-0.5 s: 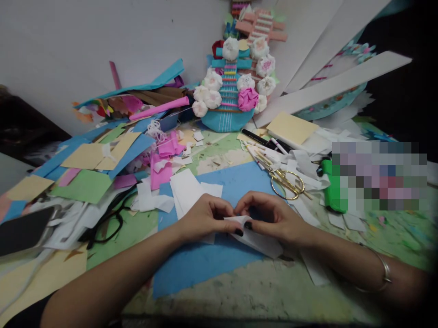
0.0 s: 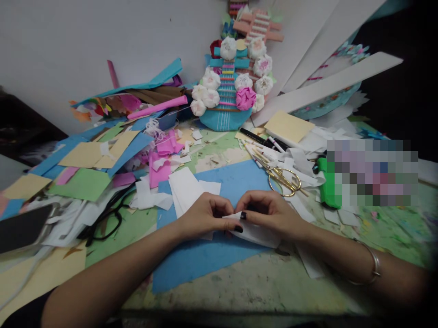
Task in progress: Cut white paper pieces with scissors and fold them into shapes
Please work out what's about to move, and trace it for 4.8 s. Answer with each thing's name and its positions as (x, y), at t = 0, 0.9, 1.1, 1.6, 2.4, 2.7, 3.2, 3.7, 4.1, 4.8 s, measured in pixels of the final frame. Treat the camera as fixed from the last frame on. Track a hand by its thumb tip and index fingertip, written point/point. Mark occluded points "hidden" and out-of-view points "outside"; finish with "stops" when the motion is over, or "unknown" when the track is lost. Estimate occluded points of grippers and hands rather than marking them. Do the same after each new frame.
white paper piece: (252, 231) (254, 230) (254, 230) (252, 232) (239, 189) stops
left hand: (242, 228)/(232, 225) (241, 216)/(233, 224) (240, 213)/(232, 226) (238, 210)/(227, 226) (224, 182)/(218, 187) (221, 180)/(217, 184) (224, 201)/(216, 174) (227, 195)/(220, 178) (226, 191)/(215, 180) (224, 192)/(221, 188)
right hand: (242, 215)/(239, 216) (238, 207)/(241, 216) (239, 201)/(242, 214) (238, 220)/(239, 211) unknown

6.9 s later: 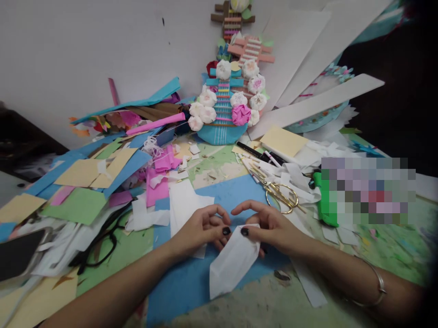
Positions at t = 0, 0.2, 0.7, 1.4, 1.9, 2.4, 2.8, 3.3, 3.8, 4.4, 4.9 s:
white paper piece: (233, 261) (230, 269) (231, 257) (231, 268) (230, 268) (231, 255) (236, 210) (235, 205) (234, 202) (235, 208) (234, 212)
left hand: (233, 231)/(228, 226) (244, 247)/(234, 236) (238, 230)/(232, 228) (239, 233)/(238, 240) (239, 235)/(238, 238) (233, 225)/(238, 227) (221, 217)/(224, 207) (222, 208)/(214, 206) (215, 203)/(213, 199) (217, 210)/(216, 203) (216, 209)/(220, 204)
right hand: (242, 230)/(235, 216) (236, 239)/(233, 229) (241, 231)/(237, 216) (237, 226)/(239, 232) (237, 228)/(242, 234) (240, 220)/(243, 223) (257, 196)/(258, 195) (255, 197)/(253, 195) (256, 200)/(251, 195) (255, 205)/(250, 201) (256, 209)/(245, 205)

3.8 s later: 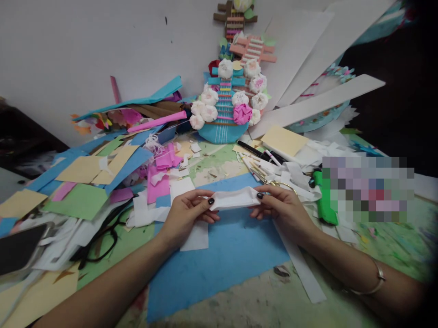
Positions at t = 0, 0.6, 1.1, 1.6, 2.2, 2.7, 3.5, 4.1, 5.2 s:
white paper piece: (235, 199) (235, 205) (235, 209) (234, 207) (235, 207) (235, 207) (233, 207) (231, 217) (237, 221)
left hand: (216, 200)/(214, 196) (218, 206)/(217, 200) (217, 206)/(220, 201) (222, 211)/(221, 205) (224, 210)/(219, 207) (219, 208)/(222, 203) (221, 209)/(220, 200) (229, 222)/(227, 212) (224, 207)/(226, 200)
right hand: (257, 197)/(251, 192) (255, 202)/(251, 198) (257, 206)/(246, 202) (249, 207)/(251, 205) (251, 205)/(248, 194) (255, 203)/(250, 201) (247, 209)/(244, 205) (239, 226)/(234, 222) (237, 229)/(236, 232)

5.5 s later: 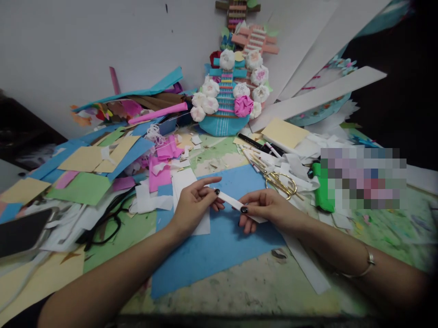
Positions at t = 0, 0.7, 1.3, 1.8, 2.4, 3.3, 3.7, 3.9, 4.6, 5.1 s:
white paper piece: (237, 205) (232, 201) (232, 210) (235, 219) (236, 207) (237, 205) (240, 221) (244, 226) (238, 216) (233, 206)
left hand: (222, 191)/(222, 179) (227, 200)/(222, 196) (235, 211)/(228, 203) (235, 223)/(233, 216) (228, 203)/(225, 202) (226, 201)/(228, 201) (241, 216)/(235, 213) (246, 223)/(236, 218) (233, 207)/(224, 205) (224, 197)/(214, 196)
right hand: (240, 209)/(236, 211) (245, 212)/(240, 213) (238, 218)/(230, 217) (240, 228)/(232, 225) (250, 215)/(246, 213) (252, 212)/(248, 211) (243, 226)/(240, 230) (239, 236)/(241, 242) (241, 230)/(243, 232) (249, 214)/(251, 221)

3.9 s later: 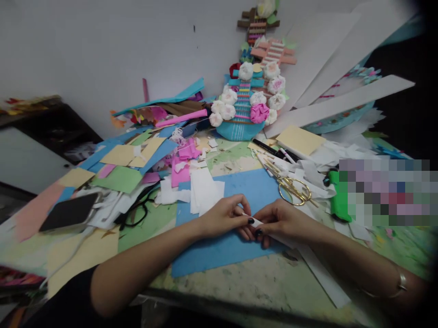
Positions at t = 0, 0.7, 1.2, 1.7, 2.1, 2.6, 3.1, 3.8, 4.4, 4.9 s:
white paper piece: (256, 223) (251, 213) (247, 204) (248, 197) (248, 196) (247, 194) (249, 189) (246, 195) stops
left hand: (259, 219)/(248, 216) (247, 204)/(238, 203) (239, 195)/(229, 194) (234, 190)/(225, 189) (230, 193)/(233, 192) (230, 196)/(236, 196) (239, 200)/(251, 197) (228, 203)/(243, 196) (213, 205)/(234, 197) (216, 205)/(235, 198)
right hand: (251, 232)/(253, 239) (254, 227)/(255, 230) (262, 212)/(263, 220) (261, 206)/(262, 211) (267, 199)/(260, 193) (265, 193)/(259, 191) (256, 195)/(248, 190) (265, 205)/(249, 196) (286, 205)/(261, 195) (288, 200)/(262, 197)

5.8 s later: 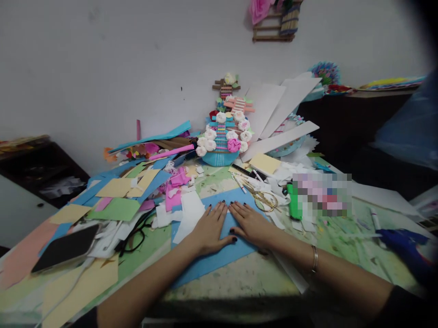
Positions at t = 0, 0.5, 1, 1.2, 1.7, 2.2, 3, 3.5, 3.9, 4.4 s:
white paper piece: (228, 209) (228, 211) (222, 200) (220, 190) stops
white paper piece: (191, 212) (191, 212) (191, 212) (191, 212) (182, 223) (218, 216) (226, 205) (227, 207) (227, 209) (226, 212)
left hand: (235, 238)/(228, 208) (232, 239)/(216, 209) (200, 211)/(202, 195) (194, 214)/(197, 204) (191, 211)/(190, 208) (217, 194)/(212, 194) (224, 223)/(228, 227) (225, 227)/(231, 231) (224, 227)/(232, 233) (226, 229)/(228, 233)
right hand: (231, 229)/(229, 208) (244, 228)/(240, 208) (230, 219)/(231, 200) (227, 204)/(228, 189) (235, 209)/(227, 206) (228, 216)/(221, 198) (240, 215)/(231, 209) (239, 224)/(237, 230) (239, 223)/(236, 230) (240, 225)/(237, 233)

